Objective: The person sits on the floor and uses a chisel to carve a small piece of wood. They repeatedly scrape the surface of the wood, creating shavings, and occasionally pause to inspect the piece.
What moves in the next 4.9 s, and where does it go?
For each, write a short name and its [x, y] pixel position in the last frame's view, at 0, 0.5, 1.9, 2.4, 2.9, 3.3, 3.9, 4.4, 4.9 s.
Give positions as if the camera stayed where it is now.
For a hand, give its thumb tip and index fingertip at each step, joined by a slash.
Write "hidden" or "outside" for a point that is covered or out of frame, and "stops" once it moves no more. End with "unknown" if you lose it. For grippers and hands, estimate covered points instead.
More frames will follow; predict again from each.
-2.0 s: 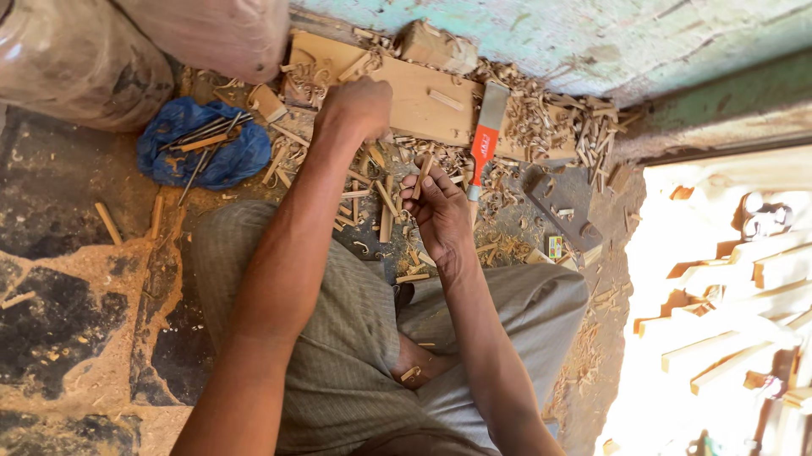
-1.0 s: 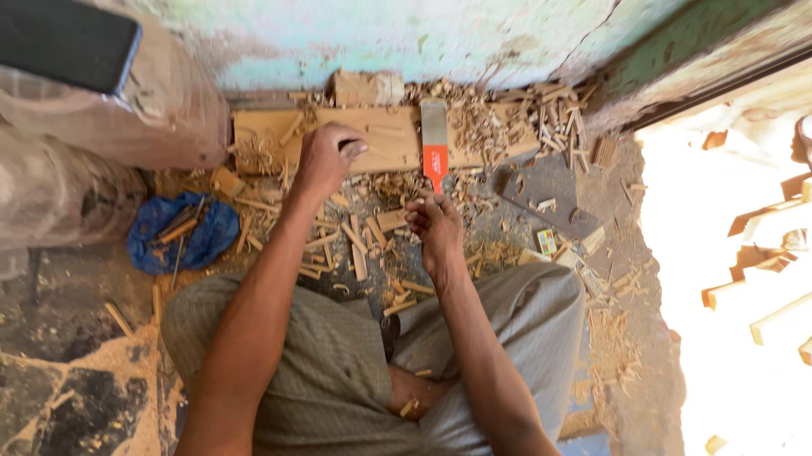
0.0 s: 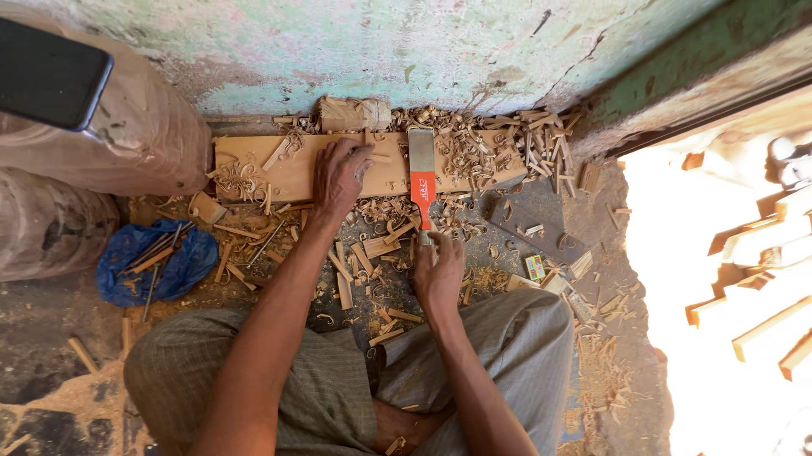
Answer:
wide orange chisel with wooden handle: [424, 209] [430, 203] [404, 206] [417, 219] [408, 185] [407, 186] [445, 216] [429, 215] [417, 199]
small wooden peg: [367, 138] [368, 139] hidden hidden hidden hidden [389, 137] [383, 133] hidden
left hand: [370, 163]/[371, 150] [370, 159]/[366, 137] [352, 151]/[337, 109] [361, 157]/[344, 109] [366, 152]/[349, 105] [361, 142]/[348, 100] [388, 149]/[387, 132] [384, 153]/[380, 129] [382, 154]/[359, 112]
right hand: [426, 250]/[434, 238] [413, 276]/[436, 255] [391, 254]/[398, 234] [419, 273]/[426, 253] [415, 237]/[417, 222] [411, 235]/[417, 221] [440, 280]/[460, 251] [433, 279]/[450, 248] [419, 256]/[429, 238]

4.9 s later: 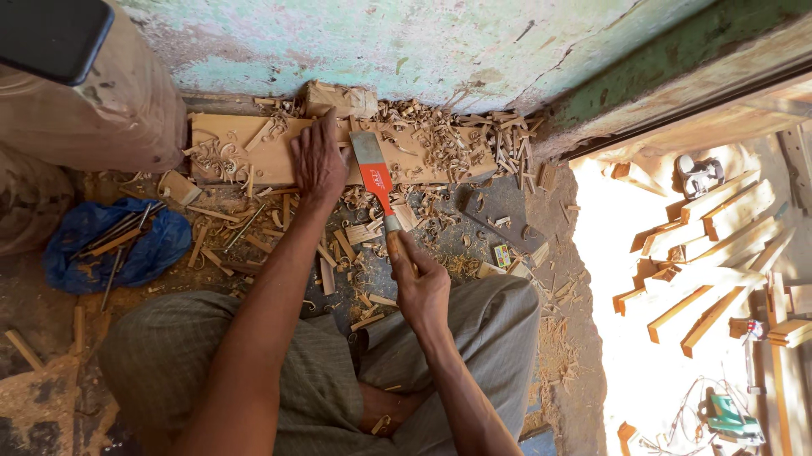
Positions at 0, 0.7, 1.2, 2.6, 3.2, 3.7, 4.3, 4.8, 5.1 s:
wide orange chisel with wooden handle: [383, 198] [379, 188] [380, 182] [411, 198] [379, 207] [371, 178] [417, 204] [409, 206] [405, 204]
left hand: [350, 151]/[328, 106] [336, 141]/[323, 98] [335, 142]/[334, 105] [352, 149]/[350, 131] [346, 147]/[351, 144] [344, 146]/[353, 139] [352, 145]/[357, 129] [355, 149]/[355, 131] [357, 151]/[353, 131]
right hand: [394, 250]/[402, 233] [392, 230]/[401, 214] [391, 234]/[396, 220] [416, 269]/[430, 235] [392, 270]/[400, 246] [379, 234]/[384, 214] [423, 261]/[437, 237] [417, 263]/[429, 241] [413, 263]/[424, 241]

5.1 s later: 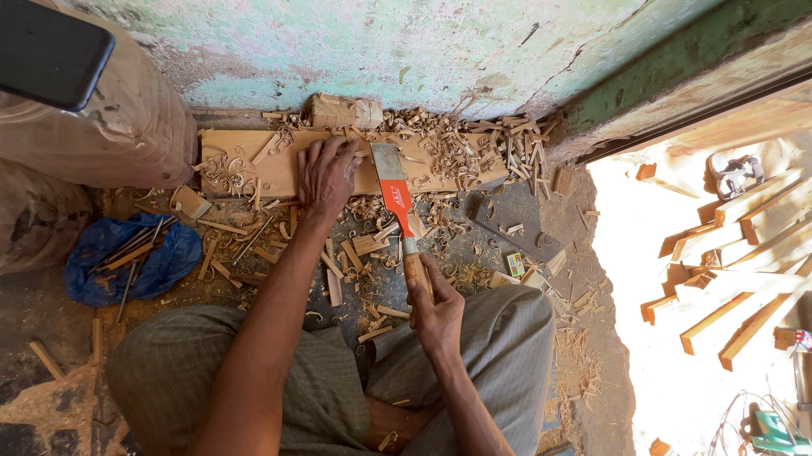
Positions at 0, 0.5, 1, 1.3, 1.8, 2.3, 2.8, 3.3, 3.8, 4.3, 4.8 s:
wide orange chisel with wooden handle: [402, 218] [380, 216] [374, 192] [420, 209] [400, 207] [400, 198] [412, 216] [419, 218] [418, 225] [420, 216] [420, 216]
small wooden peg: [350, 138] [348, 138] [357, 139] [362, 139] [388, 144] [454, 216] hidden hidden hidden hidden hidden
left hand: [356, 163]/[352, 143] [340, 153]/[350, 151] [349, 160]/[349, 136] [353, 159]/[360, 135] [387, 119]/[393, 134] [462, 218]/[454, 224] [447, 209]/[434, 211] [333, 233]/[345, 220] [301, 197]/[315, 187] [280, 173]/[293, 168] [249, 151]/[256, 147]
right hand: [411, 280]/[423, 256] [393, 275]/[399, 254] [393, 240]/[394, 225] [428, 271]/[438, 246] [397, 261]/[414, 240] [406, 265]/[417, 240] [419, 279]/[427, 253] [426, 286]/[434, 271] [419, 298]/[417, 284] [352, 303]/[358, 287] [339, 279]/[340, 272]

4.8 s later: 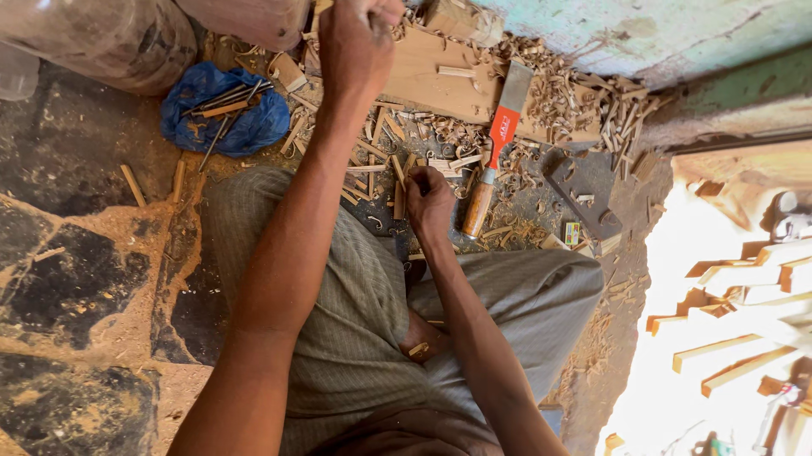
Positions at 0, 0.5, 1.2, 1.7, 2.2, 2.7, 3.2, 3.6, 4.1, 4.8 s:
wide orange chisel with wooden handle: [496, 151] [496, 151] [496, 151] [496, 151] [496, 151] [496, 151] [496, 151] [496, 151] [502, 144] [465, 142]
small wooden peg: hidden hidden [408, 128] [446, 139] [462, 122] [470, 93] [468, 48] [460, 45] [460, 53] hidden
left hand: [382, 13]/[391, 10] outside [408, 17]/[419, 14] [460, 117]/[464, 116] [463, 116]/[465, 111] [458, 91]/[460, 85] [460, 61]/[464, 59] [458, 72]/[462, 58] [458, 75]/[444, 27] [428, 64]/[433, 12]
right hand: [409, 181]/[411, 174] [400, 151]/[397, 145] [407, 127]/[423, 125] [452, 135]/[457, 123] [465, 134]/[463, 128] [500, 140]/[489, 137] [528, 155]/[521, 150] [498, 168]/[505, 163] [483, 194]/[493, 189] [466, 202]/[478, 185]

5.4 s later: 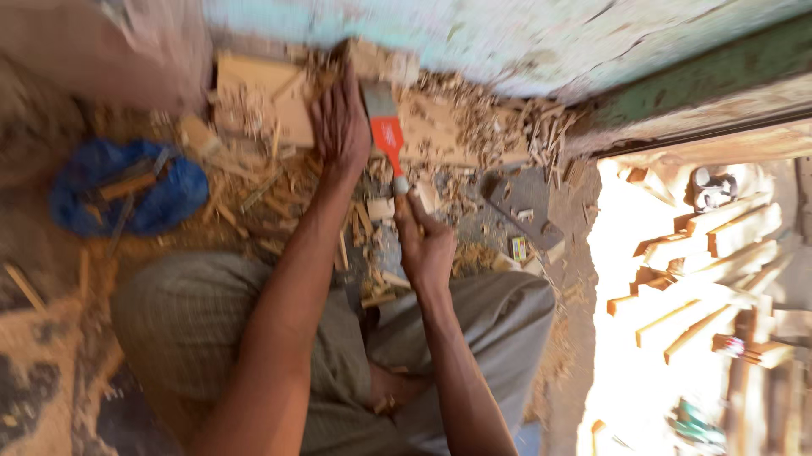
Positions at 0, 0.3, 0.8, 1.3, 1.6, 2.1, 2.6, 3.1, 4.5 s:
wide orange chisel with wooden handle: [395, 160] [440, 175] [431, 188] [429, 179] [411, 187] [404, 181] [457, 173] [414, 184] [432, 183]
small wooden peg: hidden [384, 101] [377, 95] [381, 101] [382, 102] [383, 103] [385, 104] hidden [426, 130]
left hand: [353, 101]/[345, 53] [381, 119]/[377, 76] [387, 122]/[379, 99] [378, 116]/[370, 82] [369, 120]/[352, 68] [352, 120]/[346, 61] [385, 119]/[384, 99] [373, 118]/[367, 82] [433, 99]/[428, 122]
right hand: [402, 214]/[413, 195] [439, 241]/[452, 217] [435, 251]/[444, 230] [433, 245]/[442, 223] [420, 247]/[427, 227] [413, 232]/[418, 217] [451, 241]/[465, 215] [423, 247]/[426, 227] [408, 233]/[428, 217]

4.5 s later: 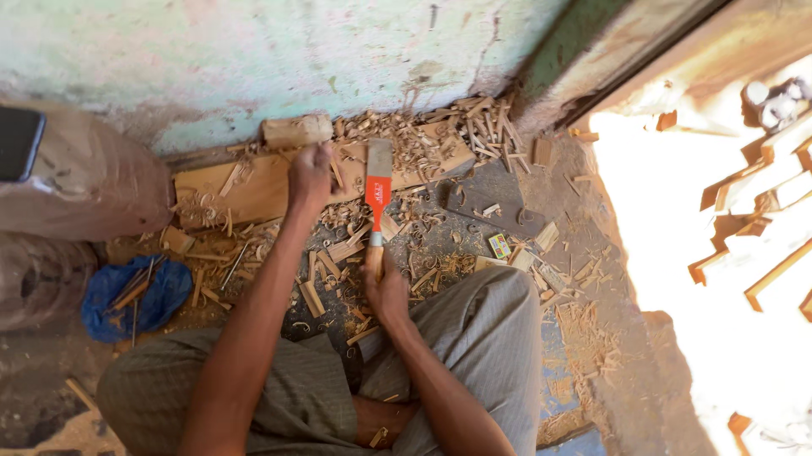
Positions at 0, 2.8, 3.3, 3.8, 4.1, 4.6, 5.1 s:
wide orange chisel with wooden handle: [377, 213] hidden hidden [386, 198] stops

